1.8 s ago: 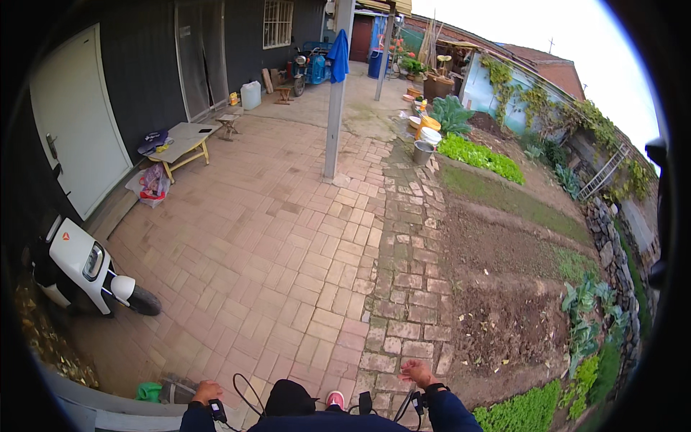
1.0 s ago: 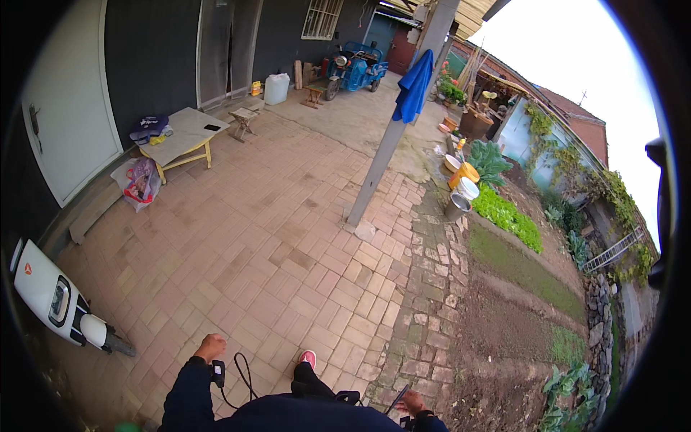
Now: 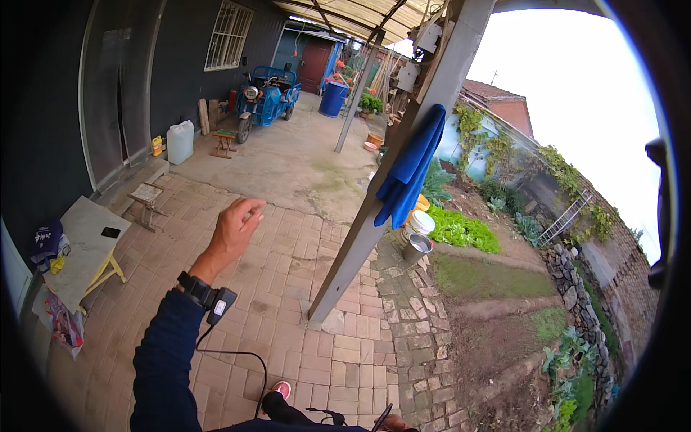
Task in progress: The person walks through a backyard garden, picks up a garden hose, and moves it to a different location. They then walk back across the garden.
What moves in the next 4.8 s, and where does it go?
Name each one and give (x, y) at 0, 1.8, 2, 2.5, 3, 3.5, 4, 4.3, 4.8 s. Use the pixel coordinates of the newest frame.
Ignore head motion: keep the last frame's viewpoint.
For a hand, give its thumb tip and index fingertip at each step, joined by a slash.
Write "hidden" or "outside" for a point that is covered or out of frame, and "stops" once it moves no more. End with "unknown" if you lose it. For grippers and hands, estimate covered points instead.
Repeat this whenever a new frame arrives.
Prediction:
left hand: (257, 217)/(261, 206) (395, 75)/(400, 71) (393, 72)/(399, 70) (397, 65)/(398, 64) (347, 191)/(347, 195) (279, 308)/(275, 308) (324, 333)/(320, 333) (340, 331)/(337, 332) (401, 361)/(395, 361)
right hand: (380, 418)/(375, 419) (306, 404)/(306, 405) (305, 403)/(305, 405) (312, 399)/(312, 400) (287, 414)/(290, 415) (296, 431)/outside outside outside outside

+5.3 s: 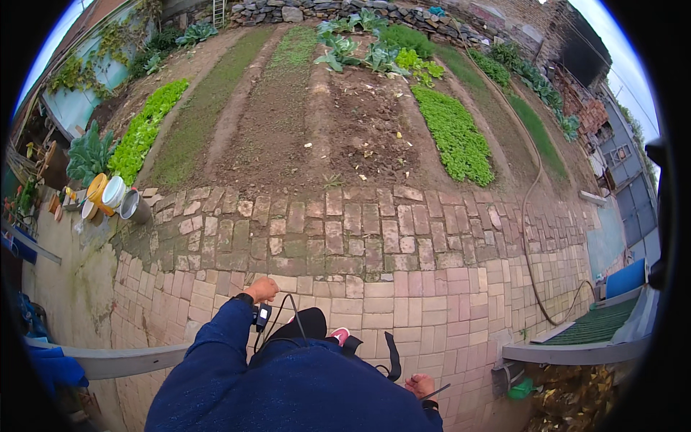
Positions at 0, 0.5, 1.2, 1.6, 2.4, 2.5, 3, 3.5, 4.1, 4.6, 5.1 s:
left hand: (280, 294)/(277, 294) (354, 238)/(351, 244) (445, 184)/(443, 187) (464, 167)/(462, 169) (490, 150)/(488, 153) (491, 151)/(489, 154) (505, 140)/(504, 142) (509, 131)/(509, 133) (516, 126)/(515, 128) (508, 111)/(507, 113) (492, 98)/(493, 99)
right hand: (413, 378)/(415, 377) (458, 358)/(458, 357) (519, 288)/(520, 286) (535, 253)/(536, 252) (550, 213)/(550, 213) (551, 208)/(551, 208) (558, 195)/(558, 195) (554, 184)/(554, 184) (556, 168)/(556, 168) (552, 142)/(552, 143) (536, 119)/(536, 120)

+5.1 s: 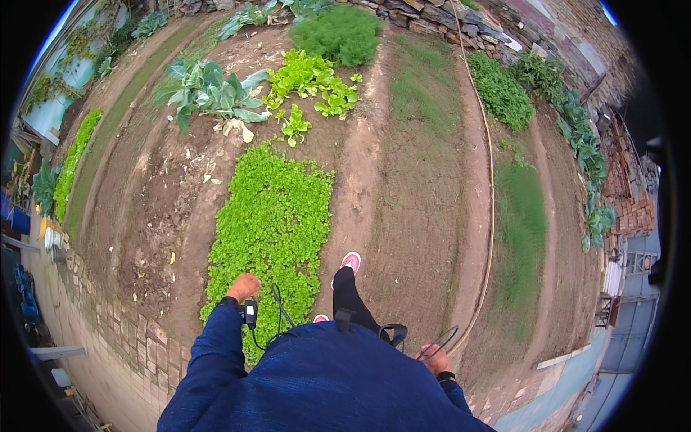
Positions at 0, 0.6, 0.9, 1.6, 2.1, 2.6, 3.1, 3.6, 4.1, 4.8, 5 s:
left hand: (259, 283)/(260, 286) (265, 226)/(267, 229) (284, 182)/(284, 186) (305, 94)/(305, 98) (324, 72)/(325, 75) (330, 55)/(330, 58) (330, 39)/(330, 42) (346, 24)/(347, 27) (351, 14)/(351, 15) (350, 4)/(350, 6) outside/(355, 1)
right hand: (425, 347)/(423, 347) (441, 250)/(443, 250) (457, 214)/(456, 215) (441, 134)/(441, 134) (443, 112)/(444, 111) (435, 79)/(436, 79) (431, 61)/(431, 61) (440, 44)/(440, 46) (433, 30)/(434, 31) (422, 17)/(422, 17) (424, 12)/(424, 13)

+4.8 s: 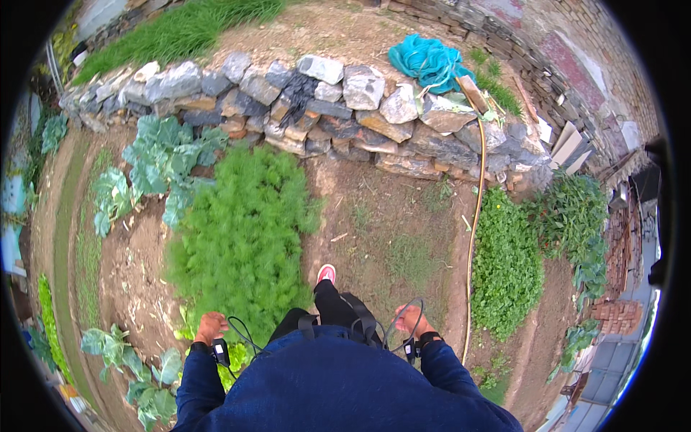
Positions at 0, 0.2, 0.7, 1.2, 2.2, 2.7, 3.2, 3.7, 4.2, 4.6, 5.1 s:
left hand: (220, 317)/(224, 316) (226, 287)/(229, 285) (246, 214)/(250, 215) (275, 157)/(278, 160) (273, 163)/(276, 165) (279, 167)/(279, 170) (283, 168)/(280, 176) stops
right hand: (398, 314)/(398, 311) (410, 283)/(409, 281) (418, 299)/(414, 298) (419, 254)/(418, 250) (399, 274)/(400, 273) (407, 273)/(403, 272) (416, 258)/(417, 263) (412, 260)/(416, 265) (411, 263)/(411, 265) stops

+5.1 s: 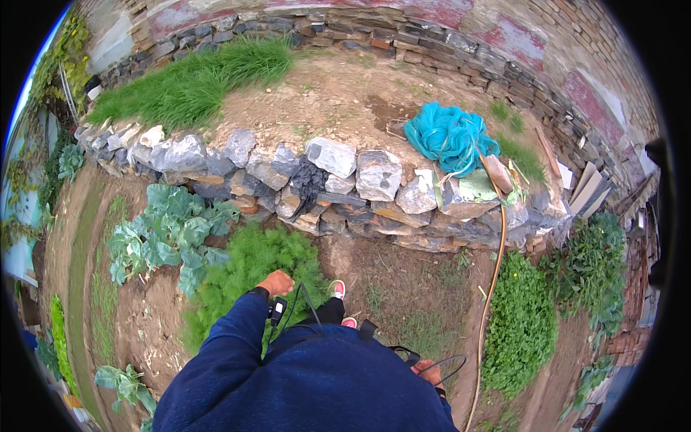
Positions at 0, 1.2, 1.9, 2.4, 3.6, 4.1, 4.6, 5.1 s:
left hand: (294, 282)/(291, 288) (295, 286)/(293, 289) (295, 286)/(292, 292) (294, 290)/(293, 291) (347, 240)/(348, 241) (415, 317)/(412, 315) (433, 406)/(431, 403) (443, 431)/outside
right hand: (419, 362)/(418, 364) (423, 345)/(426, 348) (424, 353)/(424, 356) (421, 360)/(418, 363) (353, 422)/(353, 422) outside outside outside

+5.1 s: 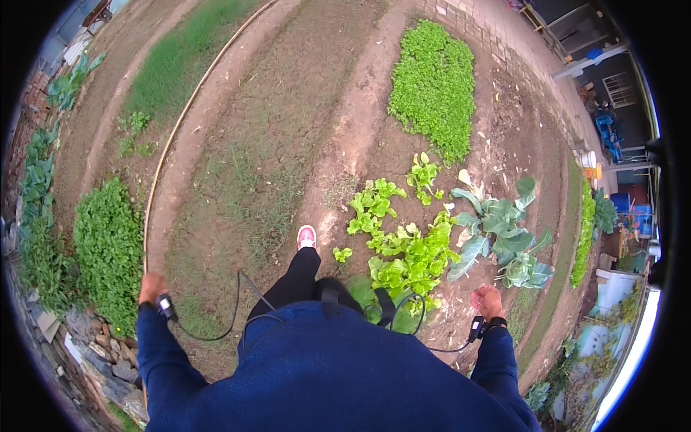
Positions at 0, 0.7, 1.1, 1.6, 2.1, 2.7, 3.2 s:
left hand: (166, 286)/(162, 281) (259, 116)/(255, 115) (321, 34)/(316, 33) outside outside outside outside
right hand: (481, 290)/(482, 288) (472, 144)/(474, 143) (483, 96)/(482, 95) (471, 37)/(470, 37) outside outside outside

